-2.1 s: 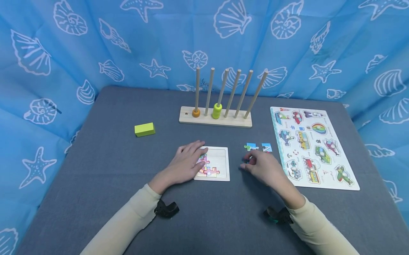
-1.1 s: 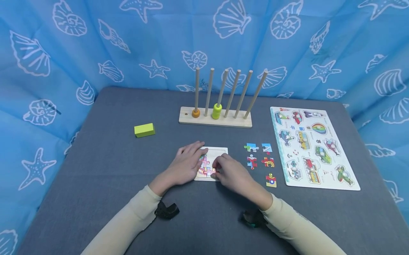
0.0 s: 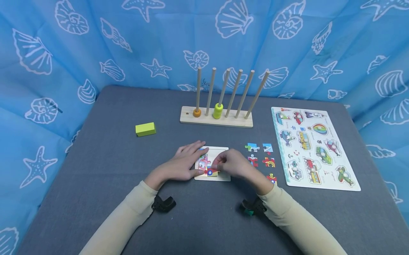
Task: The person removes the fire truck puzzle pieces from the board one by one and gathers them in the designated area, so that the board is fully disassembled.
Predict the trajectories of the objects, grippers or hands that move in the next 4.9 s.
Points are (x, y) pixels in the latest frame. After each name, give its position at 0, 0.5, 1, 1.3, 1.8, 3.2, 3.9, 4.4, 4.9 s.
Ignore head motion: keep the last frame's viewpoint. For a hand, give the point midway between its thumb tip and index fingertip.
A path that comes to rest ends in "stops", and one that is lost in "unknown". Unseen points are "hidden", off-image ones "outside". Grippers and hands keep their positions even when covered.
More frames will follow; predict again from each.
red and yellow jigsaw piece with a blue wheel: (212, 171) (233, 169) (254, 181) (254, 180) (254, 180) hidden hidden hidden hidden
right hand: (219, 167) (238, 165) (260, 176) (261, 176) (260, 179) (209, 154) (209, 158) (209, 156) (207, 152)

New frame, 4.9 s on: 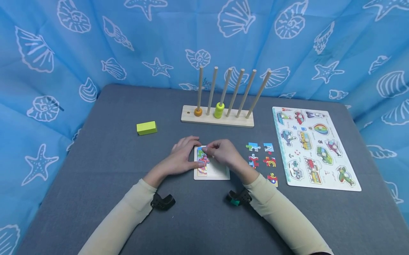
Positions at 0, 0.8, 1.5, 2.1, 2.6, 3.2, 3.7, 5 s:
blue and green corner jigsaw piece: (201, 152) (202, 152) (231, 140) (238, 145) stops
right hand: (208, 151) (208, 151) (237, 138) (247, 143) (246, 144) (221, 151) (209, 163) (207, 158)

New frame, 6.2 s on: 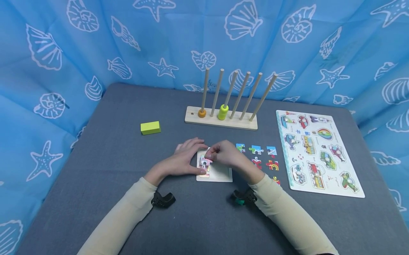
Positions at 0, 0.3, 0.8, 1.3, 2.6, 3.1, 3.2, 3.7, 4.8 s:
red jigsaw piece with truck window: (206, 161) (220, 158) (241, 163) (242, 163) hidden (242, 164) stops
right hand: (212, 157) (225, 152) (246, 158) (248, 159) (223, 165) (210, 172) (210, 173) (210, 171) (209, 168)

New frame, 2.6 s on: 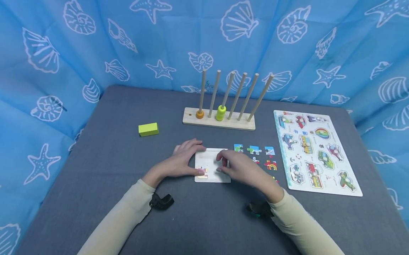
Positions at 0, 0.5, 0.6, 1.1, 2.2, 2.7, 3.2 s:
red and yellow corner jigsaw piece with truck bumper: (203, 174) (203, 174) (202, 174) (203, 172) (203, 172) (230, 167) (242, 180)
right hand: (221, 165) (209, 173) (209, 173) (208, 172) (208, 169) (235, 164) (247, 176)

